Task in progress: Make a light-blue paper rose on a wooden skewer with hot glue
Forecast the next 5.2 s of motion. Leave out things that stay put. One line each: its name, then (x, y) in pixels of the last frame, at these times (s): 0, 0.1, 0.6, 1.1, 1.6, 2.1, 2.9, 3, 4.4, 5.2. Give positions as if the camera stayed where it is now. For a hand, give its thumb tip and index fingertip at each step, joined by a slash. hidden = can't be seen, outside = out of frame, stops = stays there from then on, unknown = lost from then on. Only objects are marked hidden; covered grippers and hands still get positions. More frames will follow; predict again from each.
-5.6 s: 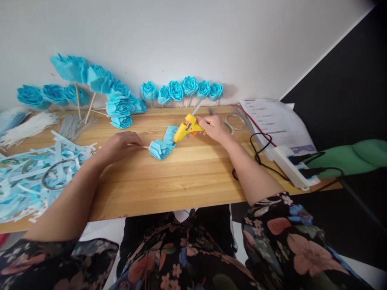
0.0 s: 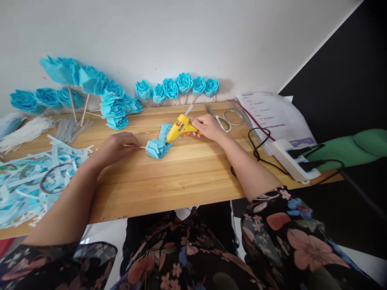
yellow hot glue gun: (181, 126) (183, 124) (189, 117) (186, 121) (188, 117) (183, 123) (185, 122) (190, 115) (190, 112) (187, 113)
right hand: (188, 117)/(193, 132) (189, 116)/(194, 130) (195, 108)/(198, 125) (193, 112)/(196, 128) (194, 110)/(197, 126) (188, 115)/(194, 132) (192, 112)/(195, 128) (195, 108)/(198, 125) (196, 105)/(198, 122) (195, 107)/(196, 122)

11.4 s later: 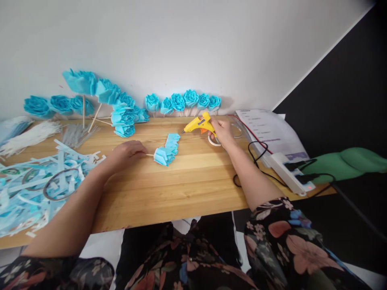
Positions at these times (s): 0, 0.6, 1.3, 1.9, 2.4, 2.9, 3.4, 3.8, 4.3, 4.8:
yellow hot glue gun: (201, 123) (197, 127) (199, 124) (202, 117) (196, 119) (193, 122) (191, 122) (190, 122) (193, 124) (191, 126)
right hand: (208, 116)/(208, 132) (203, 119)/(206, 133) (206, 117)/(207, 133) (214, 110)/(208, 128) (201, 129)/(201, 131) (197, 130)/(197, 133) (197, 128)/(200, 136) (196, 130)/(199, 137) (199, 130)/(202, 137) (197, 133)/(201, 139)

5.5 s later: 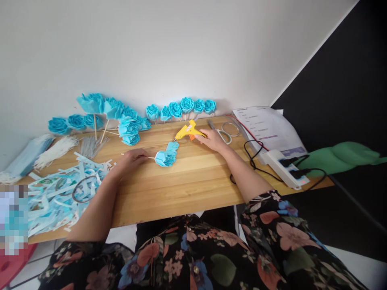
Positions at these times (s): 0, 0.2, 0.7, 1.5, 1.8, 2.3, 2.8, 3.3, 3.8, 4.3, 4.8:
yellow hot glue gun: (189, 130) (189, 130) (188, 132) (187, 133) (187, 133) (187, 133) (194, 125) (192, 129) (199, 129) stops
light-blue paper rose on skewer: (165, 158) (165, 158) (165, 158) (165, 164) (166, 163) (169, 161) (166, 163) (166, 166) (167, 167) (166, 163) (166, 162)
left hand: (148, 157)/(148, 159) (149, 157)/(148, 159) (149, 157)/(149, 159) (152, 159)/(152, 160) (153, 159)/(154, 160) (153, 159)/(155, 160) (151, 159)/(153, 161) (151, 160)/(153, 162) (153, 161)/(156, 163) (152, 158)/(154, 160) (152, 157)/(152, 159)
right hand: (195, 136)/(201, 141) (195, 136)/(201, 141) (194, 137)/(200, 142) (194, 138)/(201, 142) (194, 138)/(201, 142) (194, 138)/(201, 142) (199, 130)/(203, 136) (191, 133)/(191, 137) (171, 142)/(181, 148) (173, 148)/(167, 136) (174, 144)/(168, 128)

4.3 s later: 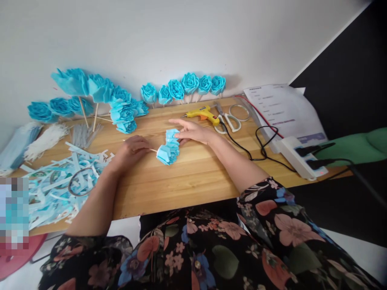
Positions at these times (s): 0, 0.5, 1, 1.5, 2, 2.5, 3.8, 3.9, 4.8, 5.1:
light-blue paper rose on skewer: (167, 153) (167, 152) (168, 152) (165, 151) (165, 150) (163, 150) (162, 146) stops
left hand: (152, 148)/(154, 150) (151, 147)/(151, 149) (151, 148)/(151, 150) (146, 144)/(148, 147) stops
right hand: (174, 137)/(167, 122) (175, 131)/(167, 113) (174, 129)/(167, 115) (171, 130)/(166, 117) (169, 131)/(164, 119) (168, 134)/(162, 122) (168, 136)/(163, 129) (168, 136)/(165, 131) (166, 136)/(165, 137) (166, 137)/(164, 139)

